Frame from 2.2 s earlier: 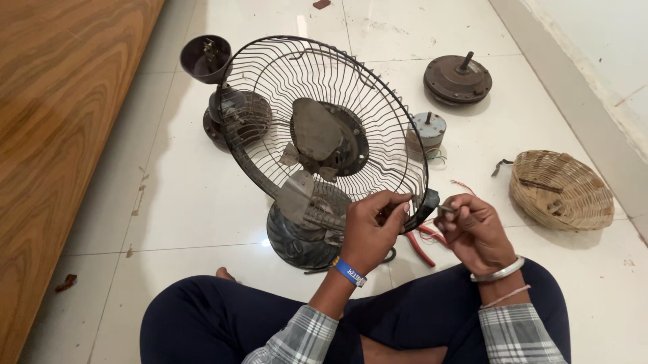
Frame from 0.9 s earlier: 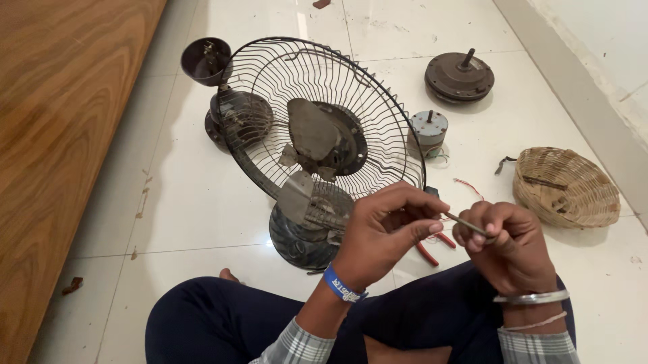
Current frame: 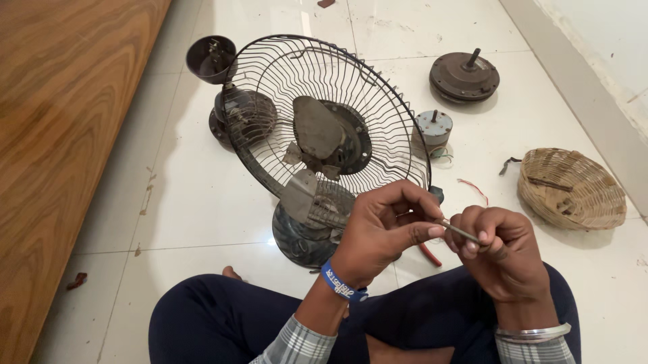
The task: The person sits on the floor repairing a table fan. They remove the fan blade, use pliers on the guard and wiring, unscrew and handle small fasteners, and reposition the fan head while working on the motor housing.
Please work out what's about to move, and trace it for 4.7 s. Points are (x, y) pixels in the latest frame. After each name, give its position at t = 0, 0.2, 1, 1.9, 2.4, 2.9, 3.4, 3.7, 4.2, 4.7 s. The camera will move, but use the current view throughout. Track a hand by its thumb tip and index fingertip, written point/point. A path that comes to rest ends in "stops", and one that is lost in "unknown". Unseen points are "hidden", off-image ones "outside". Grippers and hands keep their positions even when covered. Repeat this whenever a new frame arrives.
long metal bolt: (462, 233) (460, 230) (451, 223) (443, 220) (437, 224) (433, 222) (433, 226) stops
left hand: (437, 232)/(432, 214) (436, 231)/(434, 213) (428, 210)/(431, 199) (419, 211)/(417, 179) (416, 203)/(420, 200) (408, 210)/(411, 191) (416, 206)/(414, 201) (410, 223)/(413, 213) (414, 218)/(411, 204) (417, 216)/(415, 204)
right hand: (495, 242)/(485, 245) (495, 234)/(484, 238) (484, 235)/(473, 237) (474, 234)/(465, 232) (464, 243)/(457, 239) (459, 242)/(454, 238) stops

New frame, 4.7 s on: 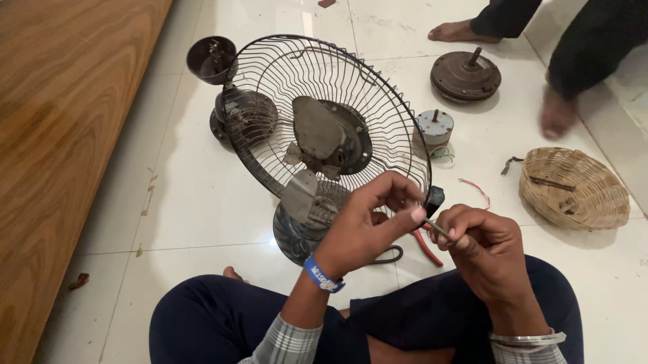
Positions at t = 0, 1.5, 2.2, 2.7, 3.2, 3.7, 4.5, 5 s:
long metal bolt: (437, 227) (433, 228) (436, 228) (431, 227) (427, 223) (435, 227) (473, 204) hidden
left hand: (418, 216)/(416, 204) (424, 209)/(412, 215) (430, 219)/(418, 207) (423, 223)/(418, 218) (420, 224)/(414, 219) (426, 224)/(415, 211) (413, 224)/(414, 184) (392, 196)/(395, 182)
right hand: (458, 241)/(452, 238) (453, 242)/(447, 238) (457, 240)/(450, 237) (453, 241)/(447, 237) (452, 241)/(447, 235) (454, 239)/(449, 235) (499, 219)/(495, 213) (437, 201)/(437, 194)

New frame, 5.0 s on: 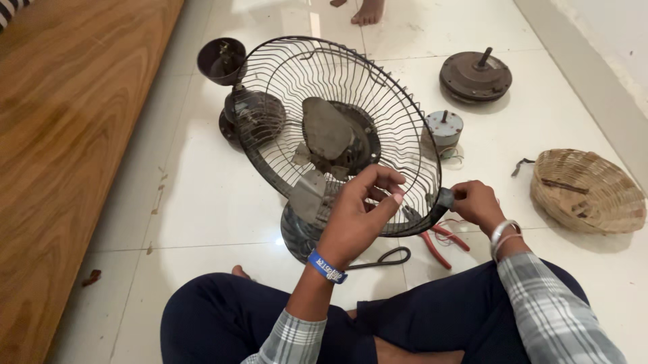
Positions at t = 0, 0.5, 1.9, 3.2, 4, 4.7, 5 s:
red-handled pliers: (431, 235) (431, 247) hidden (489, 191) (430, 218) (437, 226) (437, 226)
red and white twisted wire: (490, 193) (490, 193) (490, 193) (485, 249) (506, 198) stops
left hand: (400, 197)/(403, 183) (407, 198)/(408, 189) (402, 201)/(402, 191) (396, 199)/(395, 189) (388, 238)/(392, 221) (244, 146)/(233, 132) (263, 128)/(236, 95)
right hand: (445, 203)/(445, 195) (416, 238)/(429, 223) (443, 214)/(448, 214) (475, 188)/(476, 174) (432, 236)/(438, 227) (440, 230)/(426, 197) (417, 228)/(412, 203)

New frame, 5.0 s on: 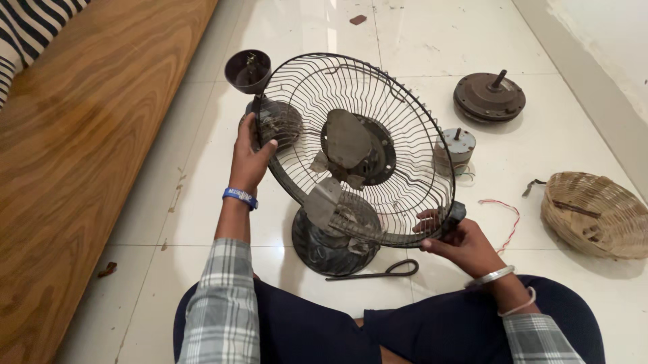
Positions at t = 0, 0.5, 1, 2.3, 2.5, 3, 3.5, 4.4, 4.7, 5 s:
table fan with wire guard: (353, 165) (364, 161) (375, 169) (364, 159) (353, 158) (353, 155) (351, 156) (380, 162) stops
red-handled pliers: (435, 226) (435, 226) (435, 226) (443, 245) (440, 238) (444, 225) (433, 242) (400, 272) (374, 278) (349, 251)
left hand: (278, 137)/(255, 104) (266, 166)/(252, 147) (327, 242)/(297, 235) (351, 250)/(342, 241) (320, 239)/(312, 230) (286, 228)/(276, 208) (308, 215)/(280, 187) (311, 218)/(306, 186) (319, 213)/(301, 187) (282, 213)/(269, 200)
right hand: (424, 244)/(420, 219) (459, 199)/(468, 190) (433, 139)/(425, 133) (452, 277)/(445, 232) (437, 253)/(446, 232) (442, 241)/(429, 233) (431, 259)/(418, 251) (404, 295)/(389, 278) (378, 302)/(358, 268) (347, 259)/(339, 248)

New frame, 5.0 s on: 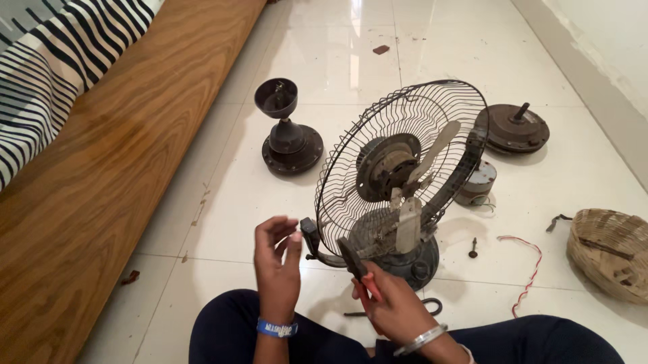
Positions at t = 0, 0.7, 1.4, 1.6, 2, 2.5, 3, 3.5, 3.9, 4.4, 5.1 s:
red-handled pliers: (363, 277) (350, 249) (346, 247) (345, 246) (345, 247) (349, 249) (350, 244) (349, 242) (346, 241) (369, 259) (435, 288)
left hand: (298, 233)/(286, 219) (303, 232)/(303, 234) (306, 231)/(305, 235) (306, 230)/(306, 236) (303, 228)/(304, 235) (306, 229)/(310, 239) (311, 226)/(315, 239) (306, 227)/(310, 239) stops
right hand: (360, 283)/(352, 271) (364, 269)/(357, 251) (356, 267)/(356, 250) (353, 268)/(355, 252) (352, 270)/(349, 256) (356, 267)/(352, 235) (358, 265)/(353, 230) (364, 260)/(359, 240) (355, 261)/(350, 229) (380, 283)/(372, 245) (444, 296)/(441, 267)

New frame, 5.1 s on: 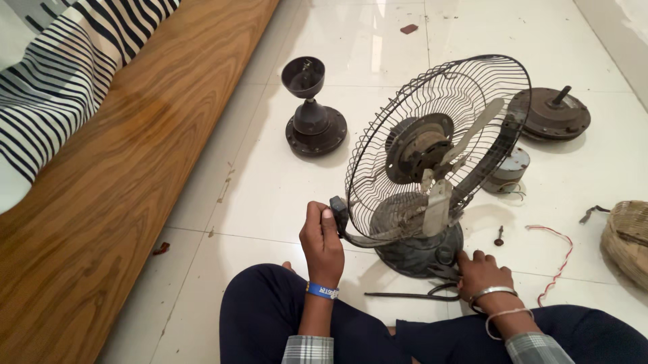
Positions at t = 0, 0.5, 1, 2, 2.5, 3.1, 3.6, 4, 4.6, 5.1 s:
red-handled pliers: (452, 276) (466, 282) stops
right hand: (460, 285)/(458, 256) (379, 230)/(378, 225) (357, 201)/(356, 205) (358, 204)/(352, 196) (361, 203)/(353, 198) (358, 206)/(349, 200) (360, 208)/(350, 201) (359, 206)/(350, 202) (362, 202)/(353, 199) (366, 206)/(354, 197)

